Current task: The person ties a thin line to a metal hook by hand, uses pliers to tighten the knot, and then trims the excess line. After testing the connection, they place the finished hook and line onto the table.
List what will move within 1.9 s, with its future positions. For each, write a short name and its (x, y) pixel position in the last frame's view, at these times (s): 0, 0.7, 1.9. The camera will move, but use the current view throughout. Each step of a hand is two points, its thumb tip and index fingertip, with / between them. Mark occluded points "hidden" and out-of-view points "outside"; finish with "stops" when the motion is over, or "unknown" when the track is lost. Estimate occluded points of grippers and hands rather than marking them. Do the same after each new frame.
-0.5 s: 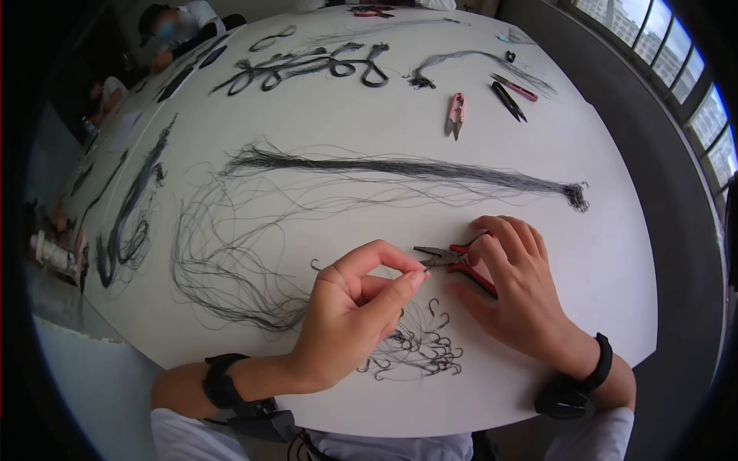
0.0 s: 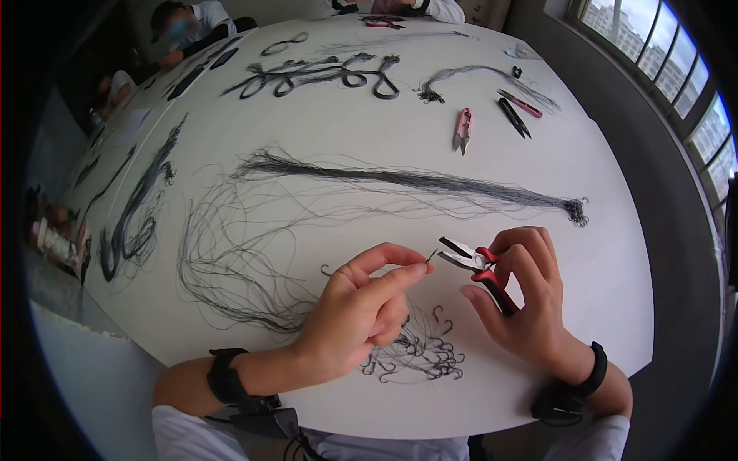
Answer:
red and black pliers: (480, 263) (470, 274) (463, 279)
metal hook with thin line: (430, 258) (437, 270) (440, 277)
left hand: (415, 267)/(424, 265) (421, 282)/(434, 271) (426, 287)/(438, 280)
right hand: (471, 284)/(501, 281) (471, 290)/(501, 285) (462, 299)/(478, 268)

